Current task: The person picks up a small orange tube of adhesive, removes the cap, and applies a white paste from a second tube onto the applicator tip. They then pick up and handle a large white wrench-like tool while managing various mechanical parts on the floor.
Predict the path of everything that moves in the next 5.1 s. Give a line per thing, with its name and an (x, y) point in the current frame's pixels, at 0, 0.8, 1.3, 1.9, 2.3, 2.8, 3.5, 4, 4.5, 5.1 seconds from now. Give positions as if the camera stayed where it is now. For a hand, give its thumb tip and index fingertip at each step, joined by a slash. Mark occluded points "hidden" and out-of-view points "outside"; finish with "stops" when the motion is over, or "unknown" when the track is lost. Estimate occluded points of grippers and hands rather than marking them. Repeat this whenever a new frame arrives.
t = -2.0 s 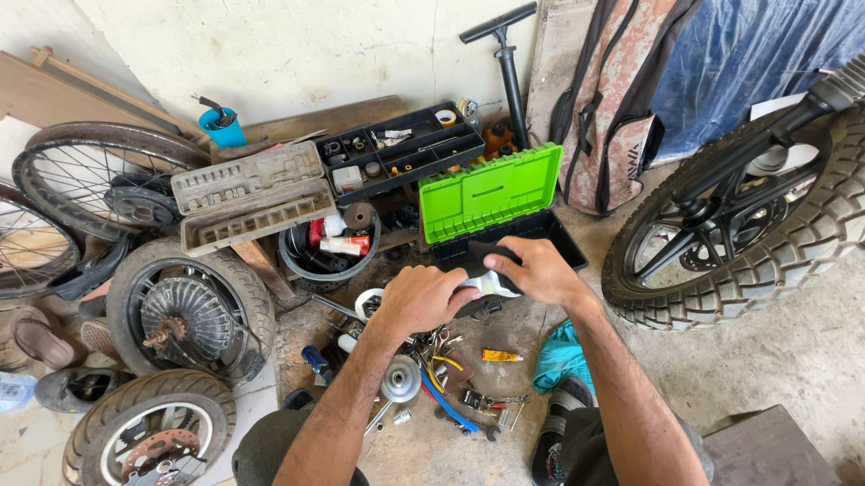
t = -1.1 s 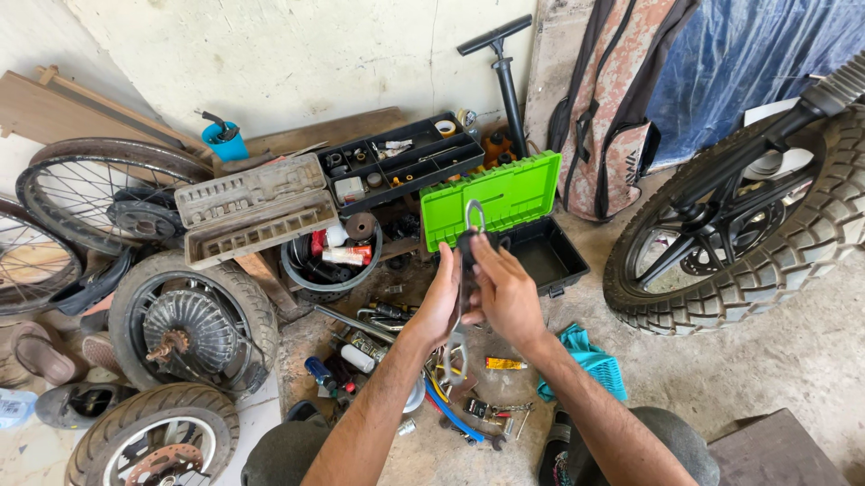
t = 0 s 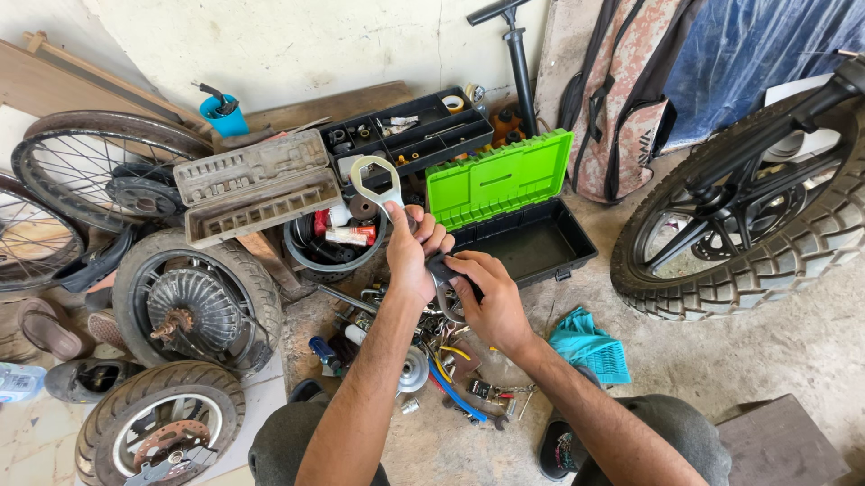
large silver double-ended ring wrench: (414, 236) (375, 232) (355, 233) (379, 238) (352, 230) (367, 232) (407, 232) (485, 255) (505, 273) (491, 279)
black sandpaper piece: (453, 274) (466, 290) (471, 271) (445, 263) (448, 263) (450, 261) (480, 252) (479, 225) (542, 219) (526, 222)
left hand: (386, 203)/(418, 220) (331, 203)/(377, 224) (300, 222)/(356, 226) (332, 215)/(380, 229) (298, 214)/(352, 223) (312, 210)/(364, 224) (360, 195)/(404, 229) (437, 215)/(503, 202) (511, 243)/(532, 235) (517, 248)/(517, 256)
right hand: (456, 279)/(449, 258) (464, 268)/(453, 280) (480, 256)/(464, 263) (450, 272)/(448, 253) (445, 285)/(434, 265) (457, 280)/(449, 261) (479, 243)/(479, 228) (482, 231)/(484, 216) (534, 207)/(541, 203) (535, 211)/(528, 204)

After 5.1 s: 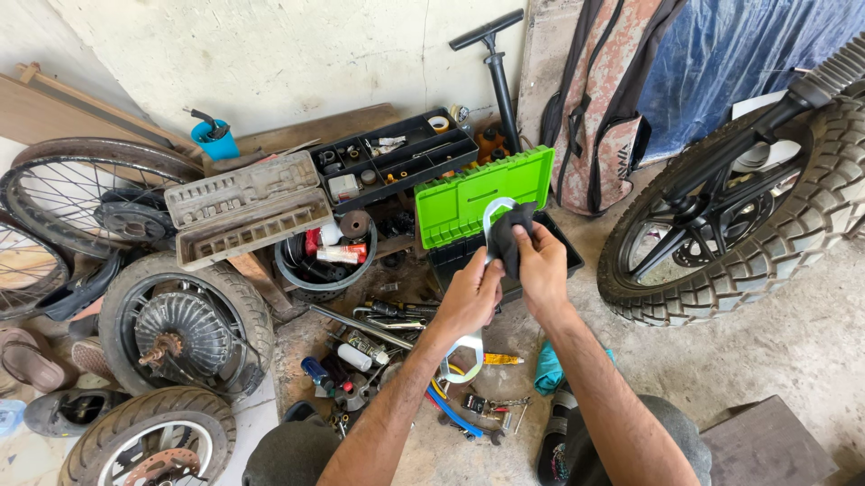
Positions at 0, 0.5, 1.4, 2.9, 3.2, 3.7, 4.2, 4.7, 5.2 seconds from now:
large silver double-ended ring wrench: (478, 294) (470, 308) (461, 302) (430, 248) (388, 264) (235, 288) (147, 304) (176, 287) (180, 335)
black sandpaper piece: (510, 238) (520, 248) (508, 246) (443, 244) (357, 232) (272, 296) (219, 293) (229, 249) (202, 183)
left hand: (502, 263)/(502, 271) (501, 291)/(496, 304) (488, 286)/(483, 300) (402, 237)/(417, 222) (358, 262)/(385, 243) (211, 294)/(211, 259) (87, 311)/(93, 279) (192, 304)/(192, 330) (180, 311)/(181, 317)
right hand: (518, 226)/(511, 220) (511, 241)/(506, 238) (503, 238)/(503, 229) (426, 274)/(414, 234) (370, 255)/(360, 205) (292, 310)/(258, 276) (217, 323)/(222, 298) (201, 259)/(233, 259) (187, 186)/(204, 185)

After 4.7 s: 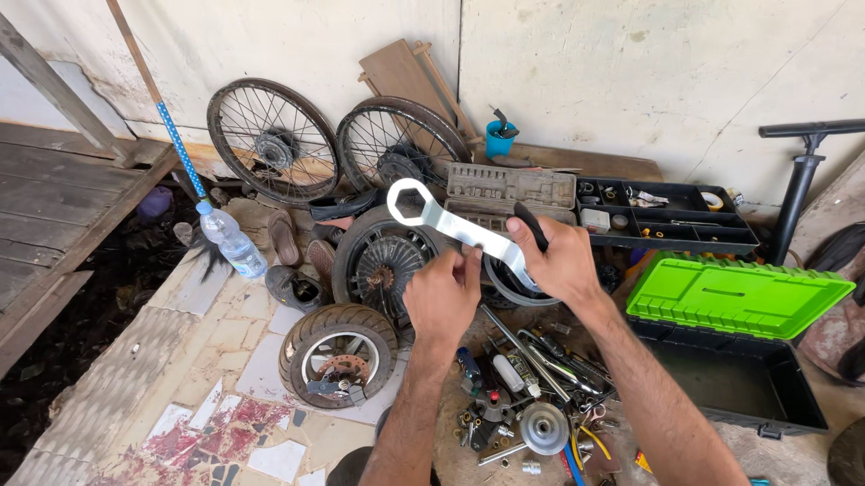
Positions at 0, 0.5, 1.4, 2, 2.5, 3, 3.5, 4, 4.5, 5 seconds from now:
large silver double-ended ring wrench: (476, 238) (459, 274) (490, 254) (548, 292) (629, 334) (697, 376) (675, 369) (667, 360) (699, 400) (691, 398)
black sandpaper piece: (530, 227) (549, 169) (482, 205) (547, 249) (643, 290) (783, 315) (786, 370) (862, 352) (795, 351) (821, 355)
left hand: (479, 255)/(463, 275) (472, 256)/(464, 261) (477, 237)/(493, 222) (536, 266)/(542, 243) (621, 305)/(634, 289) (705, 360)/(717, 348) (699, 367)/(707, 353) (713, 356)/(694, 342) (758, 378)/(738, 383) (730, 363)/(724, 395)
right hand: (512, 225)/(522, 237) (543, 167)/(544, 171) (490, 209)/(490, 191) (545, 255)/(557, 235) (640, 298)/(652, 276) (778, 320)/(798, 308) (774, 370)/(772, 345) (863, 340)/outside (784, 346)/(793, 335) (818, 358)/(861, 361)

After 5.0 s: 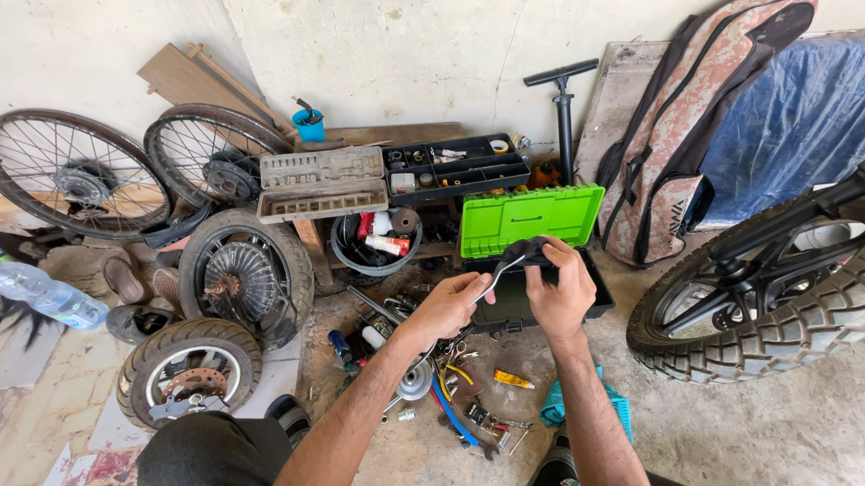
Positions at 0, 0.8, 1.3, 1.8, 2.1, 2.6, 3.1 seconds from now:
large silver double-ended ring wrench: (459, 313) (468, 288) (394, 261) (392, 254) (399, 249) (408, 275) (414, 306)
black sandpaper piece: (530, 252) (473, 273) (450, 302) (447, 300) (445, 300) (456, 322) (457, 345)
left hand: (483, 277)/(487, 304) (470, 260)/(484, 265) (365, 240)/(396, 235) (368, 240)/(404, 231) (376, 238)/(412, 229) (402, 252)/(424, 261) (423, 294)/(423, 293)
right hand: (532, 255)/(548, 249) (480, 274)/(476, 249) (459, 320)/(440, 298) (447, 314)/(438, 296) (440, 315)/(432, 295) (462, 328)/(466, 315) (461, 348)/(461, 338)

